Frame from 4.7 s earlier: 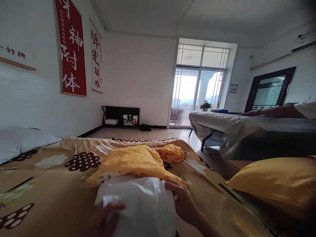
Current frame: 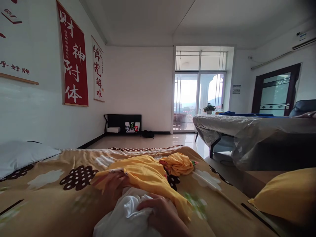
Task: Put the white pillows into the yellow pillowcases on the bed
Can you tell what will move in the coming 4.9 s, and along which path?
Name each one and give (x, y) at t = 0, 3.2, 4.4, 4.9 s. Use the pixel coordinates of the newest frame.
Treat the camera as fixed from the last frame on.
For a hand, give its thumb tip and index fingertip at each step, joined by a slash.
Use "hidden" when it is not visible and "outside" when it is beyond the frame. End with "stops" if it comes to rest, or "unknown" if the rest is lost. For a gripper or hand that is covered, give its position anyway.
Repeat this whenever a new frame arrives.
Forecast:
white pillow: (132, 216) (173, 209) hidden hidden
yellow pillowcase with cat print: (139, 176) (142, 183) (133, 190) (127, 191)
left hand: (121, 187)/(126, 178) (150, 213)/(150, 202) (123, 214)/(139, 202) (135, 201)/(137, 210)
right hand: (155, 223)/(136, 210) (148, 200)/(145, 195) (129, 230)/(121, 226) unknown

